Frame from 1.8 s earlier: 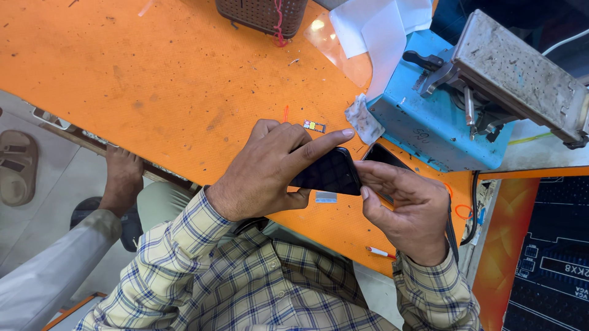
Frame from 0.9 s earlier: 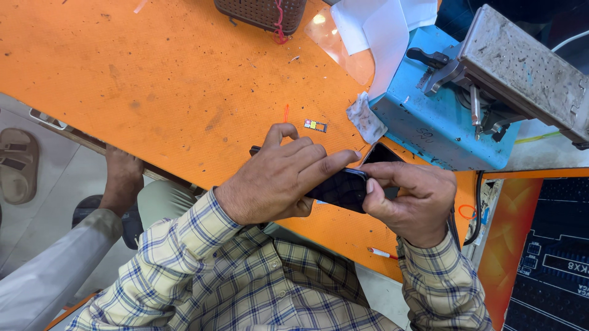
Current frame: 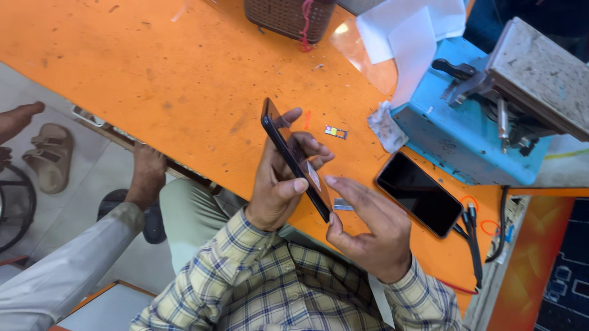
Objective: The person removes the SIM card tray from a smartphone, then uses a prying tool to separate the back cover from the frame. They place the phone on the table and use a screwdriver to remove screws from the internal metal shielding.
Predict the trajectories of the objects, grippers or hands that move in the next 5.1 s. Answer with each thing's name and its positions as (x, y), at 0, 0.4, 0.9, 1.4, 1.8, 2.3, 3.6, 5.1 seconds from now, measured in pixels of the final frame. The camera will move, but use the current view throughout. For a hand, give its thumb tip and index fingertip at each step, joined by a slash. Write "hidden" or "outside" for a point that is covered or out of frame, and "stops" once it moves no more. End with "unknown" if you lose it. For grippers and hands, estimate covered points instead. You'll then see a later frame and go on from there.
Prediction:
black smartphone body with battery: (295, 160) (288, 168) (303, 168) (300, 163) (307, 172) (313, 174) (329, 166) (317, 147)
dark phone back cover: (300, 158) (292, 165) (306, 165) (305, 161) (311, 170) (316, 172) (350, 166) (331, 146)
left hand: (305, 180)/(296, 112) (295, 182)/(292, 115) (319, 187)/(293, 121) (311, 175)/(294, 123) (319, 184)/(301, 130) (328, 192)/(301, 134) (326, 201)/(309, 161) (329, 116)/(320, 86)
right hand: (337, 214)/(333, 178) (328, 227)/(324, 195) (342, 216)/(336, 180) (326, 223)/(333, 178) (321, 200)/(328, 173) (346, 207)/(343, 186) (340, 174)/(350, 152) (327, 200)/(336, 159)

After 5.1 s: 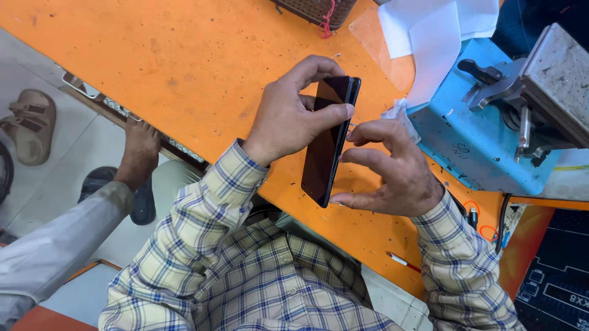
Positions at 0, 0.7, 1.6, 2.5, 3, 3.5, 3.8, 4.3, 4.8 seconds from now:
black smartphone body with battery: (328, 142) (327, 143) (324, 139) (308, 118) (309, 117) (313, 121) (314, 125) (297, 165) (299, 171)
dark phone back cover: (342, 142) (339, 140) (338, 136) (314, 113) (315, 110) (318, 116) (318, 121) (300, 159) (301, 168)
left hand: (343, 110)/(335, 77) (344, 108)/(334, 78) (342, 105)/(331, 76) (287, 78)/(286, 61) (284, 79)/(285, 66) (292, 86)/(283, 67) (295, 101)/(284, 74) (281, 165)/(265, 100) (292, 194)/(273, 111)
right hand: (334, 198)/(347, 156) (327, 208)/(330, 179) (323, 206)/(322, 196) (347, 173)/(351, 147) (350, 168)/(356, 146) (359, 169)/(358, 153) (359, 173)/(360, 154) (335, 206)/(347, 170) (330, 213)/(341, 170)

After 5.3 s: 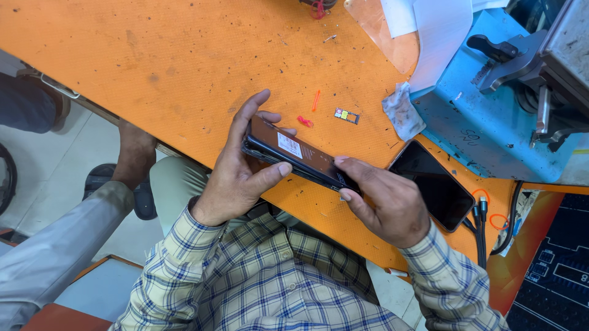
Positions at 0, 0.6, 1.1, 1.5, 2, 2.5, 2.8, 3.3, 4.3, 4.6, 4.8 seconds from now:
black smartphone body with battery: (299, 161) (300, 162) (296, 159) (302, 170) (318, 176) (319, 177) (315, 154) (326, 125) (321, 194) (331, 199) (338, 200)
dark phone back cover: (301, 154) (302, 156) (304, 145) (308, 160) (327, 156) (330, 154) (317, 140) (333, 109) (332, 185) (341, 185) (351, 180)
left hand: (290, 168)/(261, 95) (302, 176)/(271, 101) (303, 175)/(269, 98) (303, 183)/(267, 103) (335, 200)/(297, 118) (334, 203)/(295, 118) (330, 163)/(288, 90) (332, 122)/(296, 68) (330, 215)/(303, 131) (351, 224)/(329, 143) (354, 227)/(336, 141)
right hand: (342, 191)/(344, 161) (324, 183)/(331, 156) (333, 176)/(337, 158) (325, 189)/(344, 158) (355, 183)/(350, 158) (359, 180)/(354, 160) (355, 170)/(352, 155) (365, 139)/(366, 151) (339, 215)/(355, 163) (356, 205)/(359, 166) (365, 194)/(364, 166)

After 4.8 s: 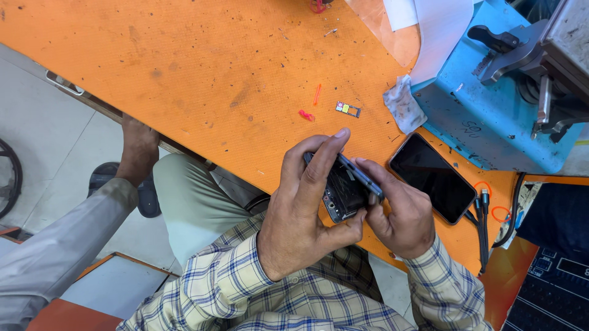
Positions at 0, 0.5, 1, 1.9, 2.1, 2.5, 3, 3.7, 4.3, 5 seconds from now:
black smartphone body with battery: (341, 193) (343, 199) (341, 198) (322, 186) (319, 180) (322, 175) (309, 170) (305, 166) (301, 160) (305, 154)
dark phone back cover: (353, 173) (362, 179) (363, 176) (342, 170) (338, 165) (333, 147) (325, 138) (325, 118) (314, 108) (320, 108)
left hand: (357, 220)/(339, 133) (363, 221)/(347, 143) (362, 222)/(342, 144) (342, 205)/(302, 120) (333, 198)/(293, 112) (322, 196)/(284, 111) (303, 197)/(271, 103) (292, 192)/(258, 103) (281, 188)/(256, 106) (279, 139)/(267, 95)
right hand: (368, 188)/(366, 159) (366, 193)/(358, 162) (366, 190)/(362, 164) (372, 199)/(363, 159) (366, 197)/(361, 160) (371, 178)/(364, 156) (366, 167)/(361, 149) (363, 129)/(362, 111) (343, 95)/(338, 81) (354, 201)/(365, 179)

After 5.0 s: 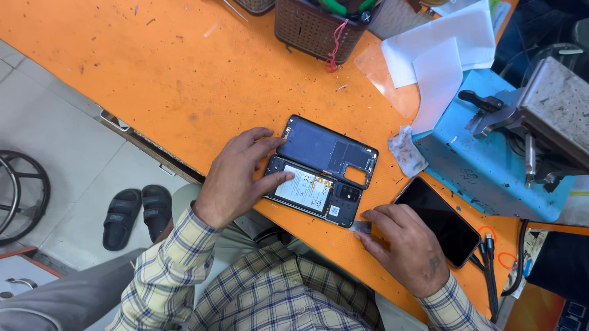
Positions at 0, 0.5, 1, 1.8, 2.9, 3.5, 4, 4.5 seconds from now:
black smartphone body with battery: (312, 191) (305, 188) (305, 188) (305, 188) (295, 204) (294, 209) (295, 208) (302, 205)
dark phone back cover: (329, 152) (329, 152) (329, 152) (329, 152) (329, 152) (329, 152) (313, 162) (316, 164)
left hand: (289, 178)/(279, 140) (336, 43)/(352, 3) (320, 68)/(320, 46) (167, 26)/(158, 12) (233, 195)/(240, 178) (239, 191)/(245, 177) (250, 177)/(253, 163) (265, 179)/(260, 158)
right hand: (359, 237)/(368, 215) (356, 233)/(366, 220) (352, 233)/(368, 222) (346, 228)/(343, 210) (338, 243)/(350, 208) (340, 230)/(354, 193) (352, 212)/(355, 194) (350, 217)/(355, 201)

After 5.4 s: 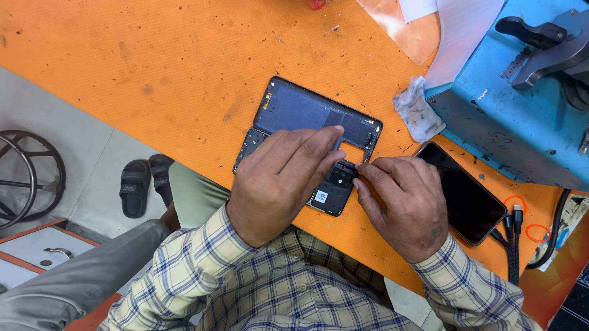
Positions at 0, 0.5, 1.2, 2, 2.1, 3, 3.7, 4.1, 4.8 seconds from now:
small precision screwdriver: hidden hidden (268, 189) (283, 191) (284, 190) (281, 194) (272, 189) (271, 189) (282, 184)
left hand: (337, 158)/(337, 129) (355, 161)/(346, 131) (271, 192)/(253, 172) (284, 201)/(272, 188) (283, 202)/(272, 191) (285, 201)/(270, 192) (276, 197)/(259, 185) (275, 196)/(259, 182) (289, 192)/(273, 179)
right hand: (357, 184)/(362, 167) (358, 185)/(365, 167) (338, 192)/(342, 175) (322, 183)/(326, 166) (323, 182)/(327, 166) (316, 181)/(318, 169) (319, 167)/(326, 164) (323, 168)/(329, 163) (326, 165)/(334, 162)

